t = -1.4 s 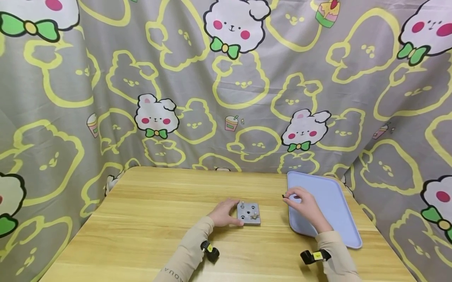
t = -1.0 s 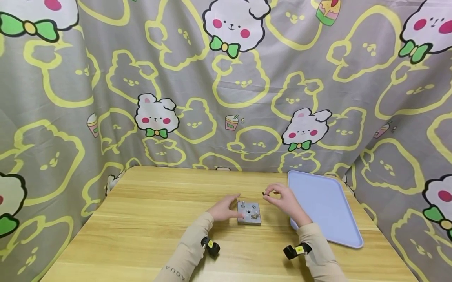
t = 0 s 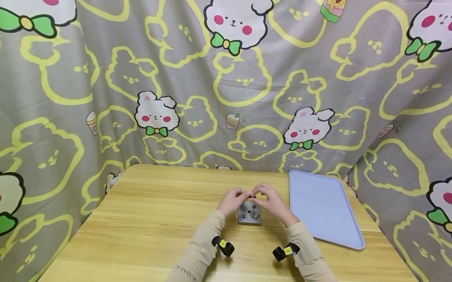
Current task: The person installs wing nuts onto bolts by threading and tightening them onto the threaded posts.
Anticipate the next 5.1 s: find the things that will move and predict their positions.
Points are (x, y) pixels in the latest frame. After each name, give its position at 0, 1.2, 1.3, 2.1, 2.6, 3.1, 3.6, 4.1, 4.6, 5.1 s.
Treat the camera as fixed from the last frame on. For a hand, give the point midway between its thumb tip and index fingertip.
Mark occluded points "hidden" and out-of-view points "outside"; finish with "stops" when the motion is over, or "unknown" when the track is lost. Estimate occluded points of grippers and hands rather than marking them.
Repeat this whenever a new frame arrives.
black wing nut: (251, 197) (252, 195) (252, 195) (250, 194) (247, 194) (245, 198) stops
left hand: (250, 196) (250, 193) (250, 193) (248, 195) (245, 195) (244, 198) (243, 201) stops
right hand: (251, 200) (255, 195) (256, 195) (258, 191) (259, 211) (257, 214) stops

